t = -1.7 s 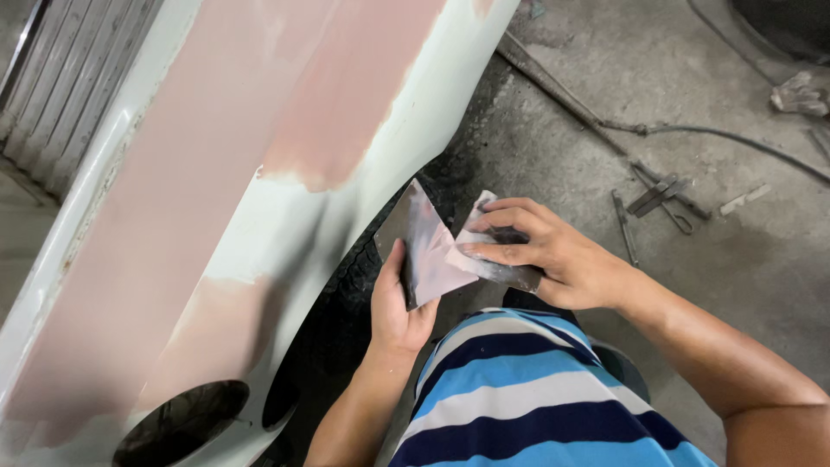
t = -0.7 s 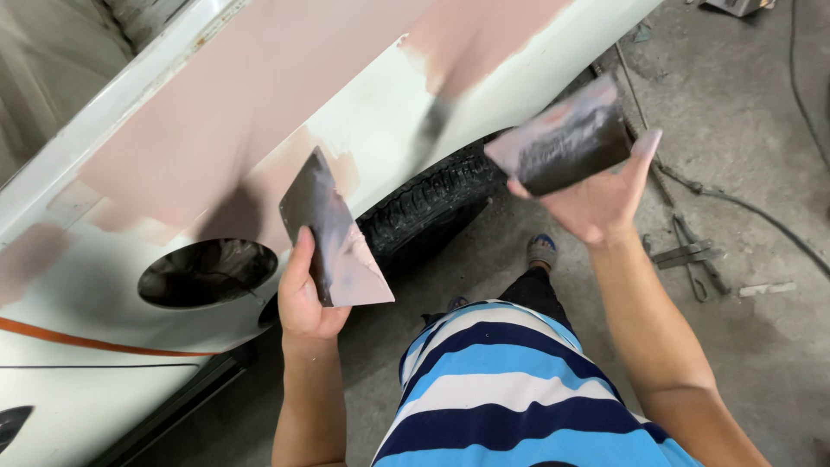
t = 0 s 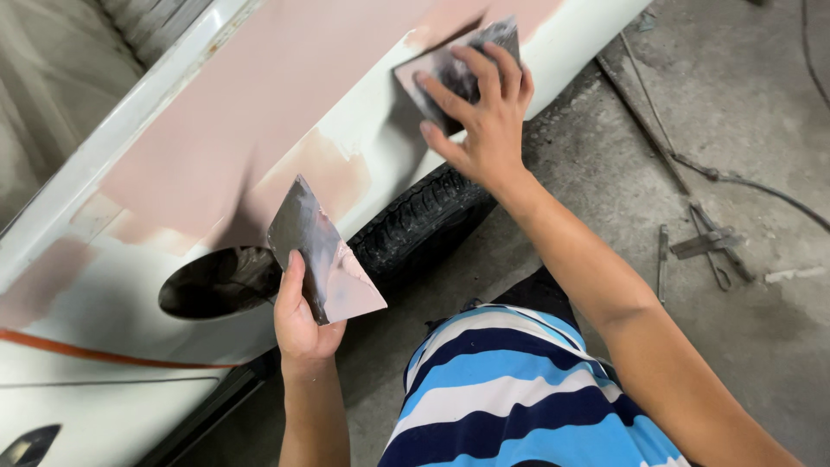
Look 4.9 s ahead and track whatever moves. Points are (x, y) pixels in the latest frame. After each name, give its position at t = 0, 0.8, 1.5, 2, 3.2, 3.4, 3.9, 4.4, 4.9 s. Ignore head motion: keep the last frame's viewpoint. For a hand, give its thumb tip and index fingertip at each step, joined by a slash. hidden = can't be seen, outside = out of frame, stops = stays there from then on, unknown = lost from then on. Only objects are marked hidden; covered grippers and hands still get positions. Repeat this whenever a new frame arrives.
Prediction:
large metal putty spreader: (319, 256) (710, 144) (606, 19) (644, 130) (622, 158) (623, 154) (635, 144) (652, 123) (675, 96)
small metal putty spreader: (459, 73) (776, 128) outside outside outside outside outside outside outside
left hand: (296, 260)/(316, 231) (698, 121)/(721, 131) (583, 42)/outside (652, 150)/(623, 136) (628, 175)/(602, 169) (633, 171)/(607, 166) (645, 160)/(621, 153) (662, 138)/(634, 131) (685, 111)/(655, 104)
right hand: (425, 130)/(424, 79) (797, 112)/(764, 108) outside outside outside outside outside outside outside

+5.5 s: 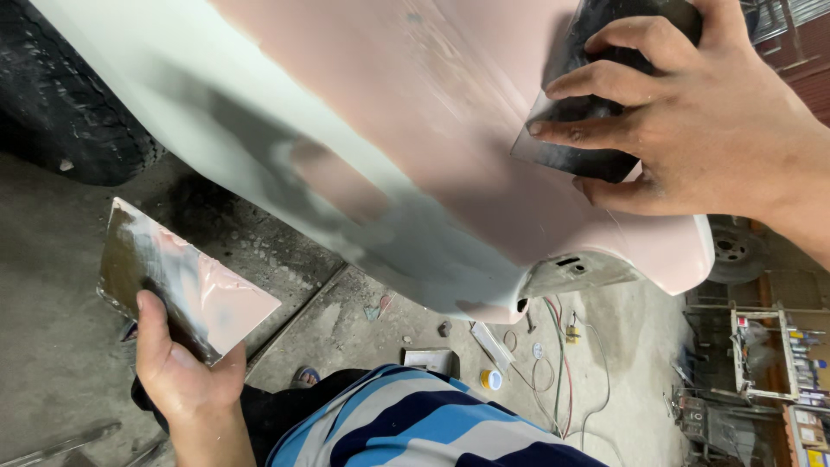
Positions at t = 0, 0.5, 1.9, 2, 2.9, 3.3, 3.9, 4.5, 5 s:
large metal putty spreader: (179, 282) (231, 311) (269, 358) (278, 347) (288, 348) (300, 336) (359, 331) outside hidden
small metal putty spreader: (599, 97) (646, 171) (619, 167) (632, 184) (629, 213) (684, 246) (534, 409) (55, 287) outside
left hand: (139, 297)/(163, 259) (200, 329)/(214, 287) (245, 377)/(253, 335) (253, 365)/(261, 323) (267, 366)/(275, 325) (278, 353)/(289, 311) (322, 351)/(329, 329) outside unknown
right hand: (593, 178)/(555, 129) (628, 240)/(603, 195) (613, 213)/(599, 158) (636, 236)/(612, 184) (630, 256)/(600, 215) (653, 312)/(635, 268) outside/(516, 404) (92, 259)/(39, 297) outside

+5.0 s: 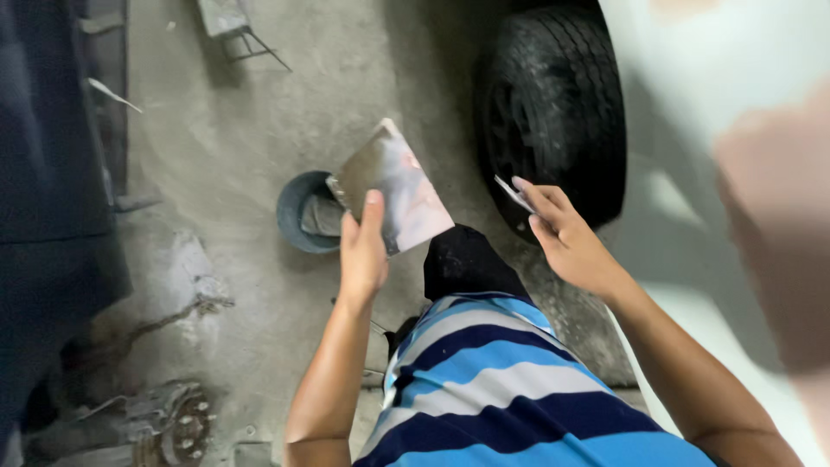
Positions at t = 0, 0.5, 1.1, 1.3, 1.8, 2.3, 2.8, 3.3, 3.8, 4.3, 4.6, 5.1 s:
large metal putty spreader: (389, 189) (392, 36) outside outside outside outside outside outside outside outside outside outside
small metal putty spreader: (516, 196) (436, 41) outside outside outside outside outside outside outside outside outside outside
left hand: (373, 192)/(383, 182) (386, 47)/(385, 87) outside outside outside outside outside outside outside outside outside outside
right hand: (531, 227)/(510, 188) (443, 68)/(419, 40) outside outside outside outside/(559, 11) outside outside/(665, 18) outside/(673, 37) outside outside outside/(685, 11)

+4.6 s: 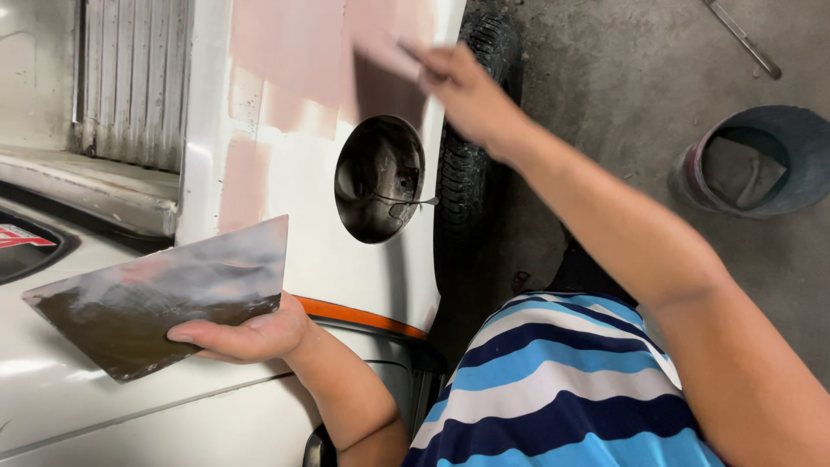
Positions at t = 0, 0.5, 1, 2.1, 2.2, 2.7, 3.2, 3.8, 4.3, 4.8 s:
large metal putty spreader: (169, 294) (175, 297) (167, 295) (359, 204) (276, 239) (294, 288) (302, 292) (307, 295) (325, 307) (329, 303)
small metal putty spreader: (409, 54) (390, 101) (372, 148) (487, 188) (459, 119) (430, 122) (404, 125) (381, 132) (361, 138) (429, 6)
left hand: (216, 312)/(142, 334) (196, 327)/(122, 305) (227, 290)/(161, 334) (331, 221)/(336, 210) (271, 263)/(268, 241) (271, 315)/(254, 274) (287, 316)/(267, 269) (289, 318)/(271, 267) (306, 331)/(293, 282) (310, 323)/(291, 275)
right hand: (417, 80)/(401, 49) outside (391, 182)/(357, 132) (521, 197)/(457, 189) (485, 137)/(445, 109) (410, 1)/outside (403, 163)/(387, 116) outside (363, 175)/(346, 123) (432, 18)/outside

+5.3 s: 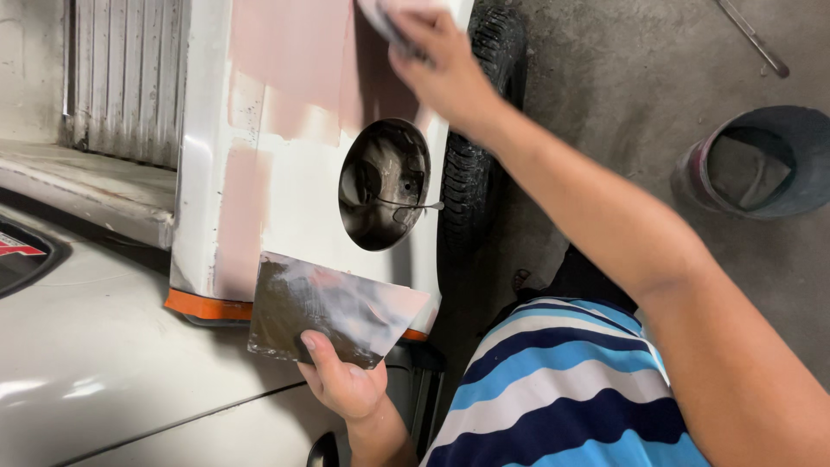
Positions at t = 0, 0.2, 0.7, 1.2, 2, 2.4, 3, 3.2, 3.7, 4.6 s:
large metal putty spreader: (329, 310) (331, 311) (351, 297) (363, 288) (387, 271) (381, 267) (385, 260) (385, 260) (384, 255) (491, 209)
small metal putty spreader: (396, 23) (378, 129) (456, 63) (452, 10) outside outside (449, 119) (462, 95) (454, 74) (591, 190)
left hand: (311, 334)/(292, 283) (312, 336)/(295, 284) (333, 320)/(319, 272) (349, 305)/(335, 272) (375, 289)/(359, 259) (368, 284)/(357, 257) (374, 276)/(359, 247) (376, 278)/(361, 247) (374, 273)/(356, 243) (458, 225)/(472, 206)
right hand: (395, 60)/(389, 18) (376, 163)/(362, 107) (454, 89)/(443, 44) (447, 34)/(440, 13) outside (443, 3)/outside (468, 156)/(433, 133) (493, 129)/(450, 104) (468, 110)/(440, 73) (619, 191)/(587, 176)

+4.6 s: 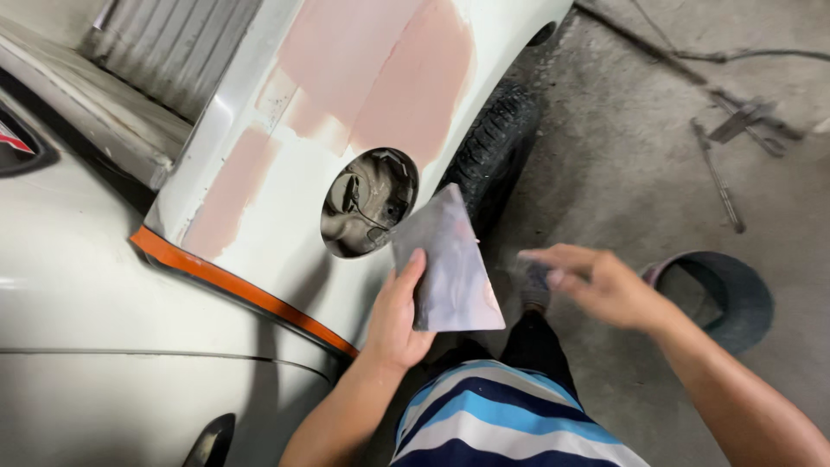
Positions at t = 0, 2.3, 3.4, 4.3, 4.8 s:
large metal putty spreader: (449, 263) (530, 257) (535, 251) (662, 25) outside
small metal putty spreader: (537, 275) (372, 55) hidden outside outside
left hand: (416, 267)/(434, 255) (544, 277)/(515, 264) (550, 265)/(523, 256) (668, 38)/(643, 27) outside
right hand: (558, 283)/(537, 262) (396, 38)/(376, 39) (467, 63)/(422, 76) outside outside

